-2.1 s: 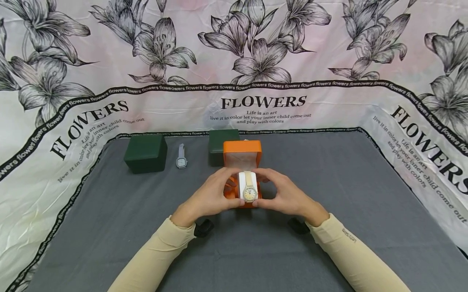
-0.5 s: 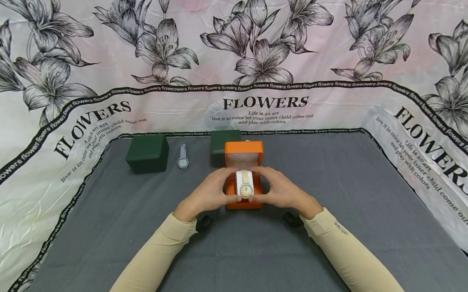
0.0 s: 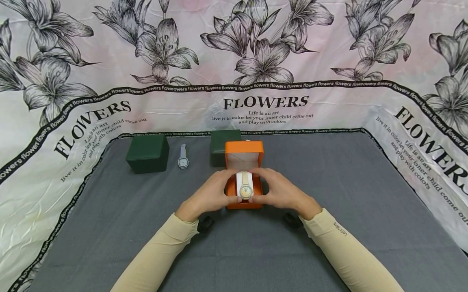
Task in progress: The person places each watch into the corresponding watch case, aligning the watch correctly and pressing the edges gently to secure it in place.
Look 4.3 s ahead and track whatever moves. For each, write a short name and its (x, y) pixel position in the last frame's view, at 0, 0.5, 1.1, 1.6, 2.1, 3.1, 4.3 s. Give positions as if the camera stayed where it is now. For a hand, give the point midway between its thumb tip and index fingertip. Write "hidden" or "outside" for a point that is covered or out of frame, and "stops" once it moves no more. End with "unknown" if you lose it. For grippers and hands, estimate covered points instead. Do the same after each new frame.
left hand: (246, 185) (246, 186) (246, 187) (245, 186) (245, 186) (231, 194) (236, 196)
right hand: (251, 185) (251, 186) (251, 187) (251, 187) (252, 187) (266, 152) (261, 166)

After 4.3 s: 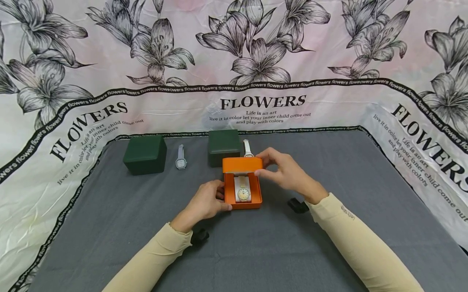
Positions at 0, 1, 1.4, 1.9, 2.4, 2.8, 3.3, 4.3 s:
orange watch box: (243, 182) (242, 185) (243, 185) (243, 185) (245, 185) (255, 186) (281, 179) (296, 150)
left hand: (233, 197) (233, 197) (234, 197) (234, 196) (235, 197) (246, 198) (270, 191) (288, 158)
right hand: (258, 167) (260, 192) (261, 194) (261, 192) (261, 188) (272, 188) (297, 181) (310, 149)

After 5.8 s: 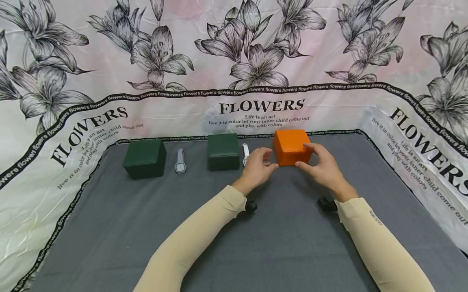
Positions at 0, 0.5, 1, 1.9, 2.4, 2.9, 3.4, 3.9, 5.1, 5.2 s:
dark green watch box: (223, 152) (223, 152) (223, 152) (223, 151) (224, 151) (224, 156) (227, 169) (229, 181) stops
left hand: (278, 158) (258, 163) (235, 161) (215, 157) (217, 157) (218, 164) (220, 179) (221, 191) stops
right hand: (302, 153) (275, 162) (256, 160) (242, 155) (240, 154) (241, 161) (244, 175) (247, 188) stops

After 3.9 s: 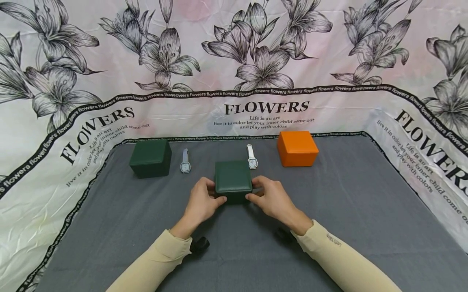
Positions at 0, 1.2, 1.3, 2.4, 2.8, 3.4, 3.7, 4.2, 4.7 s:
right hand: (251, 190) (252, 192) (252, 191) (252, 183) (249, 179) (249, 180) (249, 180) (249, 173) (249, 171)

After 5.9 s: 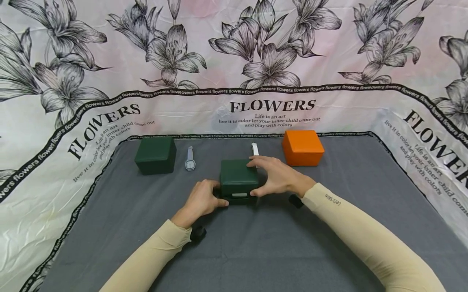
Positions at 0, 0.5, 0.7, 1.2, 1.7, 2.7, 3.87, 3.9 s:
left hand: (231, 196) (230, 195) (231, 195) (230, 195) (231, 196) (231, 189) (241, 185) (241, 185)
right hand: (252, 179) (251, 166) (251, 163) (255, 148) (253, 144) (265, 155) stops

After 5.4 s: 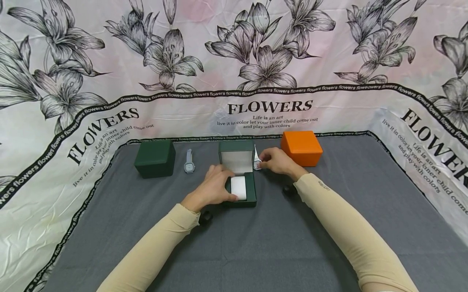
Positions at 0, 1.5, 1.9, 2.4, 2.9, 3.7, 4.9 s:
white-strap watch: (257, 161) (261, 159) (264, 162) (266, 166) (265, 169) (264, 173) (254, 181)
white watch cushion: (238, 188) (238, 188) (238, 189) (238, 189) (240, 188) (240, 183) (243, 180)
left hand: (240, 186) (241, 186) (240, 184) (241, 184) (242, 184) (241, 179) (245, 173)
right hand: (262, 163) (267, 164) (270, 166) (272, 172) (271, 176) (271, 181) (262, 191)

